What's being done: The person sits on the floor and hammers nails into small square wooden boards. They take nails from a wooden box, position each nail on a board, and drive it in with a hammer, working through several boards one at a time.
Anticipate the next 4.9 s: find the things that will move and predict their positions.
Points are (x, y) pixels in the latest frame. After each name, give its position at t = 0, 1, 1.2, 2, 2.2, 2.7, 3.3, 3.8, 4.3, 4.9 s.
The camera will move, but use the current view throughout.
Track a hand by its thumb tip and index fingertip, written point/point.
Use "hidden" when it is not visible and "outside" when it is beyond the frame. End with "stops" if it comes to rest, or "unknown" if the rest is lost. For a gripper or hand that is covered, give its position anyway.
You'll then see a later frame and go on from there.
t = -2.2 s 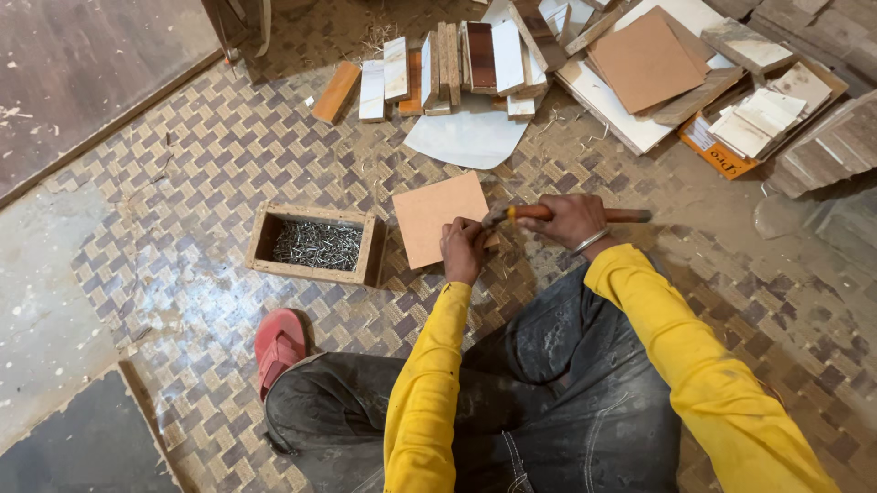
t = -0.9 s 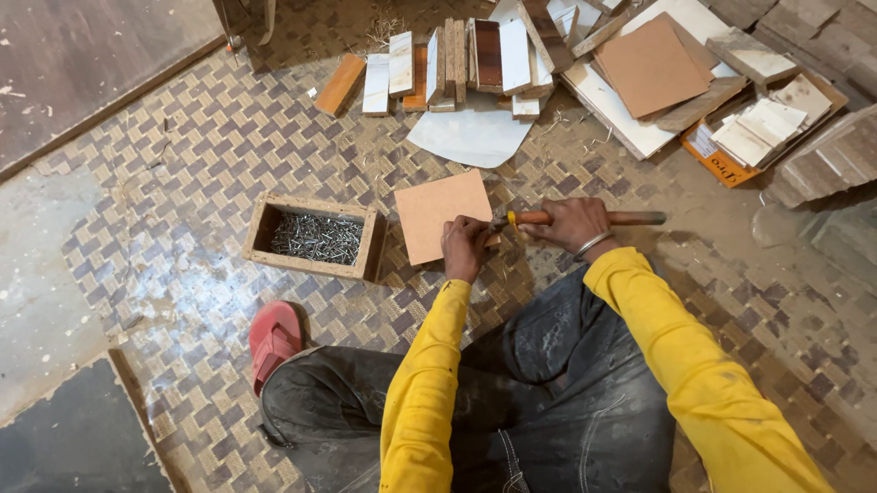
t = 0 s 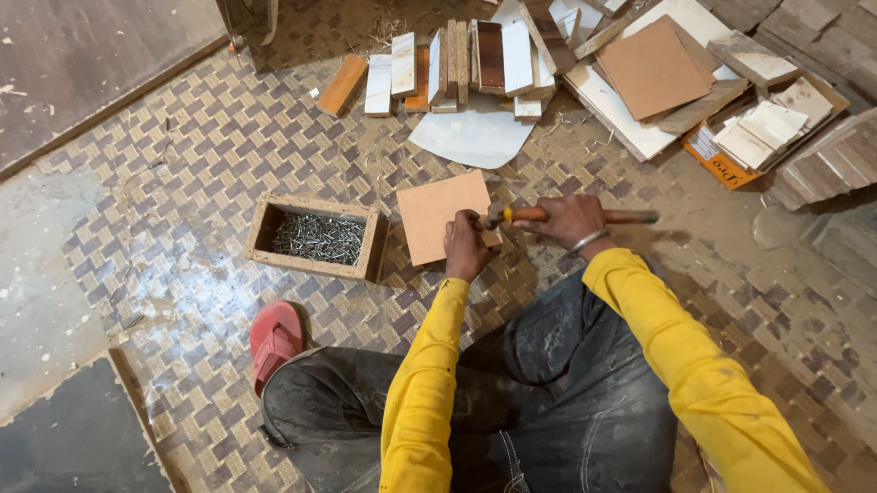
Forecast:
hammer with wooden handle: (565, 215) (557, 192) (571, 214) (560, 182) (581, 212) (603, 209) (589, 223) stops
square tan board with side pieces: (445, 215) (447, 216) (447, 216) (450, 216) (449, 215) (451, 214) (453, 214) (457, 249) stops
left hand: (496, 246)/(476, 214) (497, 245)/(478, 213) (497, 245)/(477, 212) (496, 244)/(478, 213) (496, 239)/(479, 211) (495, 241)/(493, 217) (494, 224)/(494, 214) (485, 207)/(480, 199) stops
right hand: (524, 230)/(554, 225) (528, 199)/(536, 191) (532, 224)/(531, 213) (543, 179)/(556, 191) (551, 221)/(556, 214) (566, 201)/(573, 190) (472, 182)/(475, 159) (474, 225)/(485, 190) (488, 225)/(494, 203) (487, 223)/(488, 204)

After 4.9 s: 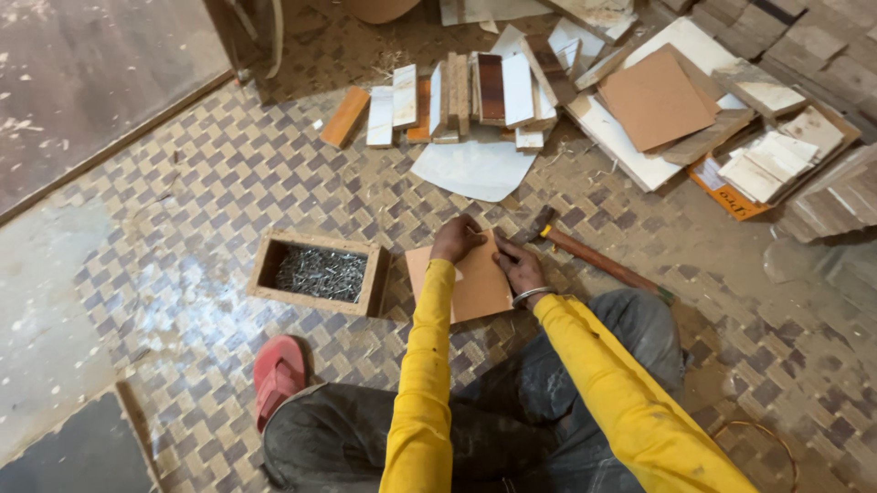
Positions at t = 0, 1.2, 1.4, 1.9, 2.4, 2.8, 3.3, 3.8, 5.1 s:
hammer with wooden handle: (595, 257) (595, 257) (595, 257) (595, 257) (595, 257) (595, 257) (595, 257) (591, 257) (558, 245)
left hand: (489, 237)/(479, 227) (330, 254)/(321, 251) (361, 235)/(359, 224) (477, 227)/(473, 209) (465, 231)/(463, 228) (475, 230)/(472, 225) stops
right hand: (490, 252)/(492, 233) (488, 236)/(489, 220) (486, 237)/(489, 221) (487, 241)/(487, 226) (484, 242)/(487, 227) (488, 241)/(488, 226) (484, 240)/(486, 226) (552, 232)/(555, 215) (502, 224)/(515, 223)

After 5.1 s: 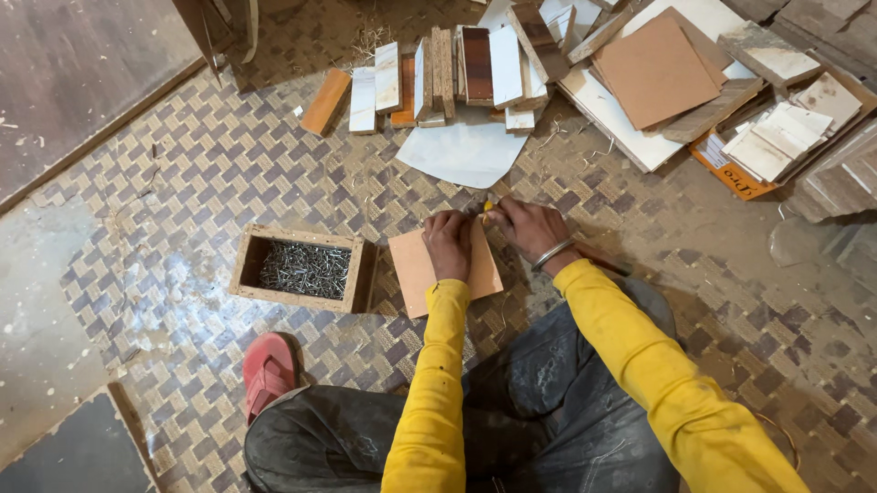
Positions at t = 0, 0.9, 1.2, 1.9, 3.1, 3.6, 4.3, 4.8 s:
hammer with wooden handle: (548, 236) (531, 218) (544, 235) (546, 231) (547, 231) (570, 221) (565, 221) (548, 211)
left hand: (469, 219)/(467, 216) (472, 220)/(470, 217) (472, 221)/(469, 217) (475, 218)/(473, 214) (472, 227)/(470, 200) (489, 232)/(476, 202) (498, 243)/(451, 190) (497, 242)/(449, 189)
right hand: (492, 212)/(507, 210) (503, 209)/(513, 200) (494, 220)/(509, 212) (505, 216)/(518, 209) (509, 218)/(518, 206) (539, 228)/(551, 216) (528, 226)/(538, 213) (528, 219)/(542, 209)

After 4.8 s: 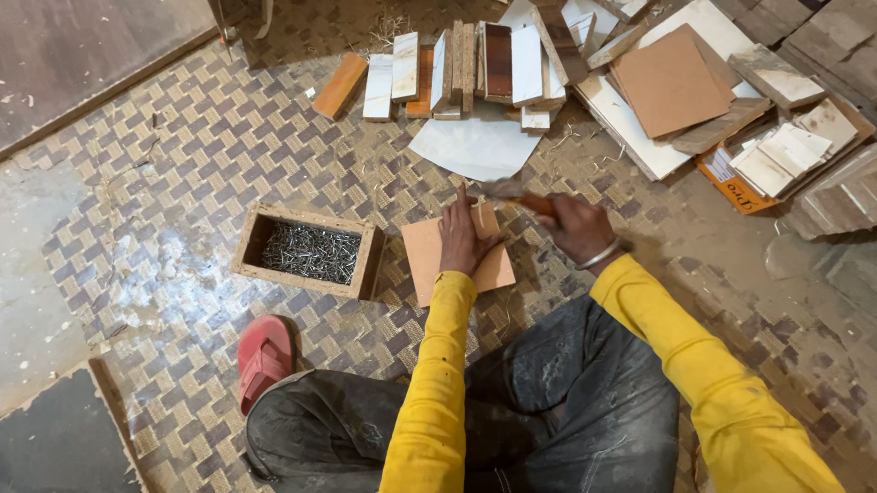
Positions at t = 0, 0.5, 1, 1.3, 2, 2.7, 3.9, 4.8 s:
hammer with wooden handle: (554, 212) (549, 218) (550, 223) (557, 217) (559, 221) (575, 231) stops
square tan board with side pieces: (458, 255) (459, 254) (462, 252) (463, 253) (464, 247) (455, 264) (465, 266) (456, 201)
left hand: (501, 240)/(459, 183) (503, 241)/(459, 183) (503, 239)/(460, 182) (505, 238)/(461, 181) (510, 235)/(469, 179) (434, 227)/(407, 230) (426, 239)/(419, 237) (435, 217)/(414, 197)
right hand: (537, 217)/(550, 209) (528, 218)/(539, 201) (529, 227)/(537, 211) (531, 210)/(544, 201) (533, 217)/(547, 206) (479, 263)/(489, 227) (509, 108)/(528, 79) (480, 190)/(482, 176)

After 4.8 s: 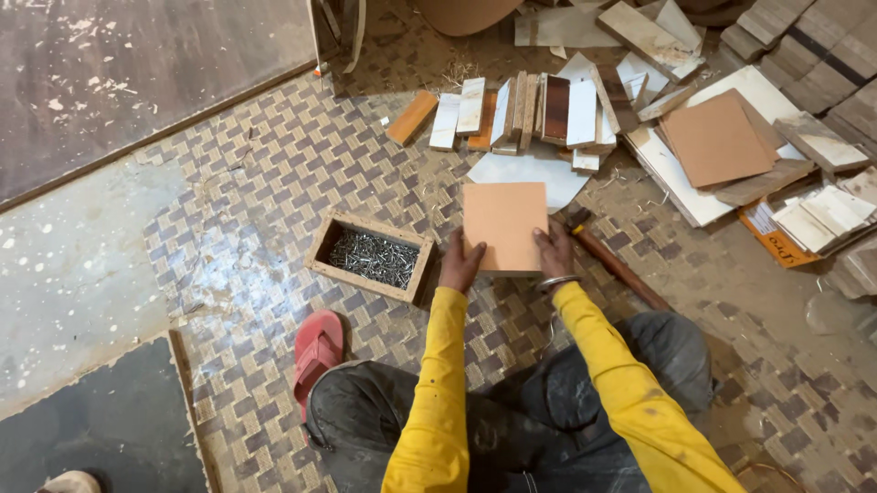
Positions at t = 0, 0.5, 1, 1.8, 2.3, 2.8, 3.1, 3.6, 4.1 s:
square tan board with side pieces: (506, 227) (478, 229) (485, 243) (480, 261) (479, 264) (490, 265) stops
orange-faced wood strip: (529, 111) (529, 111) (530, 117) (547, 242) (544, 272) (547, 265) (531, 267) stops
left hand: (484, 240)/(466, 220) (459, 241)/(440, 228) (465, 248)/(450, 244) (444, 251)/(451, 265) (445, 251)/(448, 261) (455, 250)/(459, 262) (454, 249)/(454, 254) (454, 245)/(450, 254) (463, 252)/(461, 254)
right hand: (530, 219)/(531, 207) (515, 186)/(523, 170) (523, 125)/(538, 131) (565, 249)/(569, 244) (548, 252)/(526, 222) (525, 266)/(550, 227) (519, 257)/(529, 229) (521, 265)/(527, 238) (519, 258)/(528, 240)

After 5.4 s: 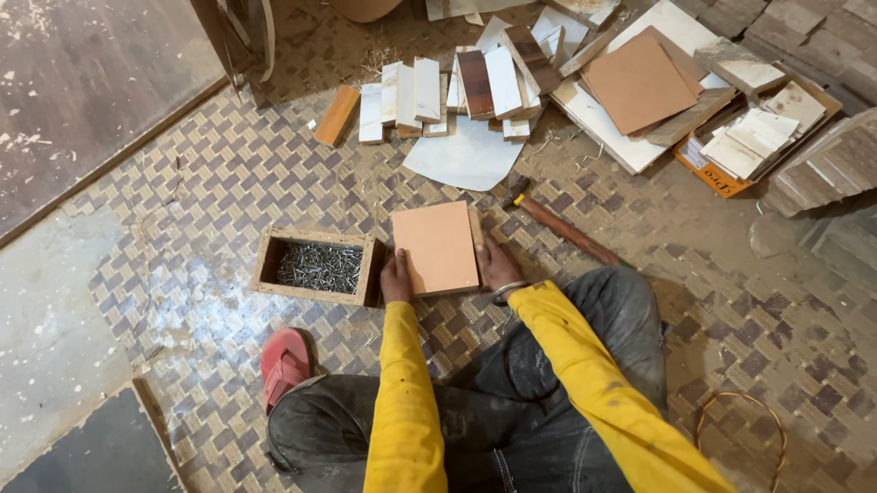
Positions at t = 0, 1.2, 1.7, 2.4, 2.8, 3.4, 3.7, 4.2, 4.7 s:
square tan board with side pieces: (434, 248) (252, 176) stops
square tan board: (639, 82) (639, 82) (639, 82) (639, 76) (643, 75) (503, 201) (424, 237) (459, 235) (452, 238)
orange-faced wood strip: (477, 240) (504, 246) (471, 151) (459, 159) stops
white-faced wood strip: (503, 81) (503, 81) (503, 81) (503, 81) (494, 86) (474, 250) (468, 213) hidden hidden
left hand: (399, 241)/(400, 246) (353, 196)/(353, 187) (388, 214)/(385, 219) (515, 122)/(495, 79) (494, 128)/(498, 97) (473, 256)/(450, 242) (414, 255)/(428, 244) (428, 244)/(415, 255) (375, 284)/(361, 260)
right hand: (477, 242)/(484, 223) (496, 243)/(511, 225) (464, 158)/(480, 144) (596, 122)/(641, 60) (610, 130)/(610, 105) (530, 211)/(530, 207) (461, 234)/(464, 210) (482, 244)/(489, 223) (463, 245)/(481, 233)

